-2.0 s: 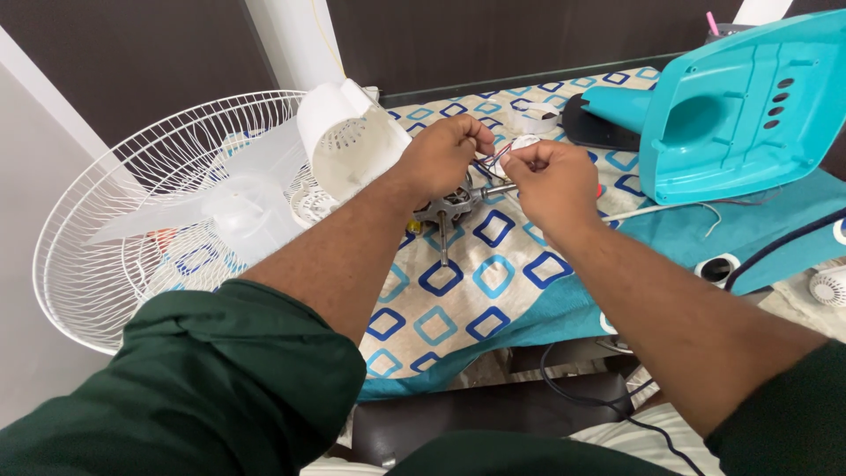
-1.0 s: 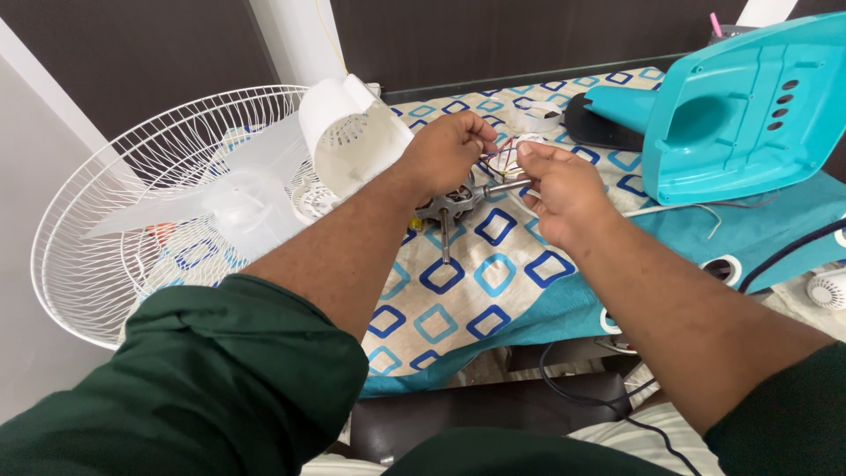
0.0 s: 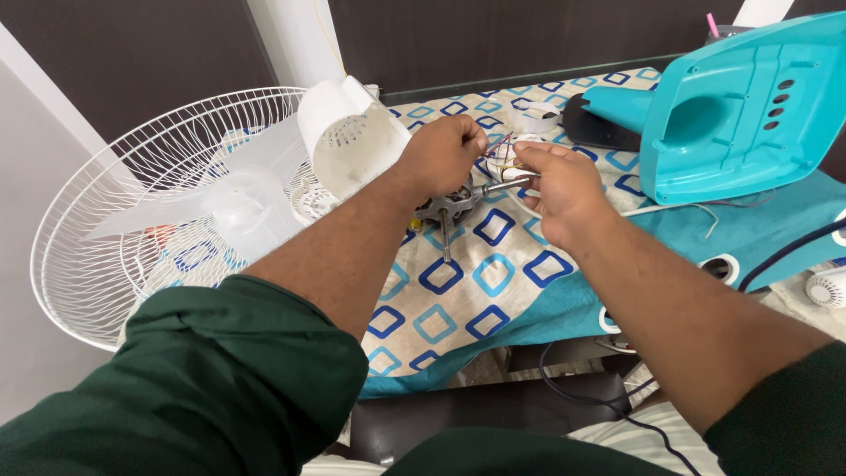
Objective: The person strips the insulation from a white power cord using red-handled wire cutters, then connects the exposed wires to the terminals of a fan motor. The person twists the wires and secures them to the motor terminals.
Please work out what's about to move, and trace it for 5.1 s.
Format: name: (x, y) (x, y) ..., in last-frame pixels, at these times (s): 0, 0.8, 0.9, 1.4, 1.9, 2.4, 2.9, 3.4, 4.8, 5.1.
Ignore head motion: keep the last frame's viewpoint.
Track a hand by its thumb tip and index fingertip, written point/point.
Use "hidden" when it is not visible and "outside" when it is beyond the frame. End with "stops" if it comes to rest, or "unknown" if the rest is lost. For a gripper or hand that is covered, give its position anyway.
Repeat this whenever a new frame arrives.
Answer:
left hand: (481, 141)/(481, 149) (486, 139)/(483, 143) (483, 124)/(481, 134) (469, 125)/(476, 134) (470, 123)/(471, 134) (476, 127)/(471, 135) (475, 139)/(491, 119) (492, 150)/(499, 150) (502, 158)/(498, 154) (502, 159)/(496, 151)
right hand: (519, 149)/(514, 147) (496, 166)/(500, 171) (492, 167)/(496, 171) (548, 132)/(528, 153) (511, 158)/(495, 147) (493, 163)/(483, 153) (486, 152)/(479, 151) (512, 160)/(512, 158) (515, 157)/(514, 150) (513, 156)/(508, 150)

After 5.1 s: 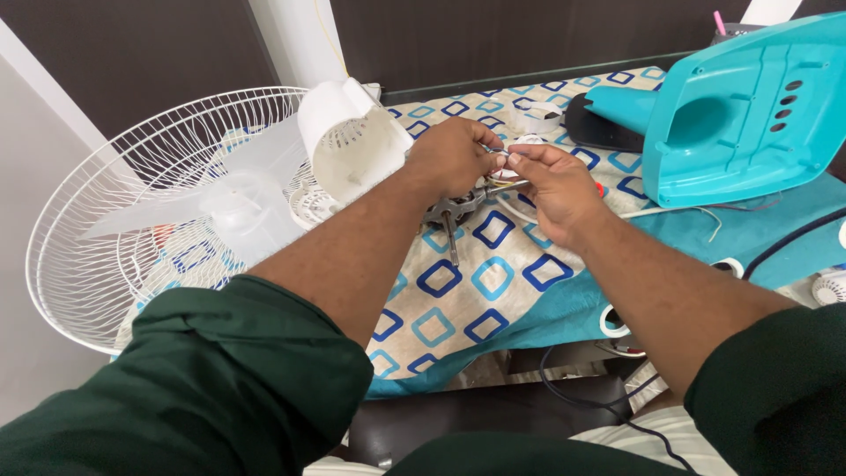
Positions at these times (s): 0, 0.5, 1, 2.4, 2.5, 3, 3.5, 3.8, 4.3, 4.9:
left hand: (503, 162)/(497, 154) (498, 160)/(492, 161) (497, 156)/(498, 150) (499, 157)/(496, 159) (500, 157)/(490, 165) (493, 149)/(490, 158) stops
right hand: (513, 159)/(509, 152) (524, 151)/(519, 149) (516, 158)/(510, 158) (510, 159)/(508, 155) (508, 160)/(507, 157) (504, 170)/(504, 149) (506, 148)/(509, 137) (503, 148)/(507, 148) (508, 143)/(505, 155) (497, 119)/(500, 159)

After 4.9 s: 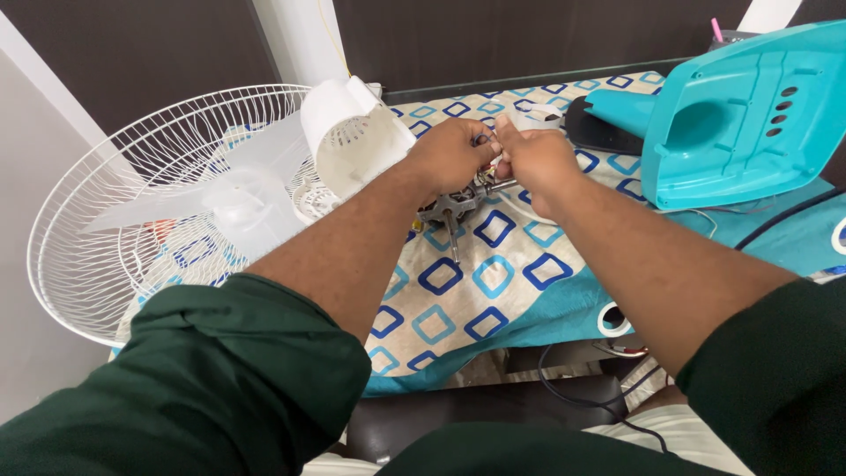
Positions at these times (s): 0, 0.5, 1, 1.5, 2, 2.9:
left hand: (497, 146)/(495, 161) (498, 144)/(498, 157) (502, 149)/(502, 161) (501, 146)/(498, 162) (503, 147)/(499, 160) (488, 164)/(496, 125)
right hand: (500, 118)/(502, 158) (509, 143)/(500, 156) (499, 118)/(495, 155) (507, 135)/(501, 157) (506, 130)/(503, 159) (507, 208)/(512, 185)

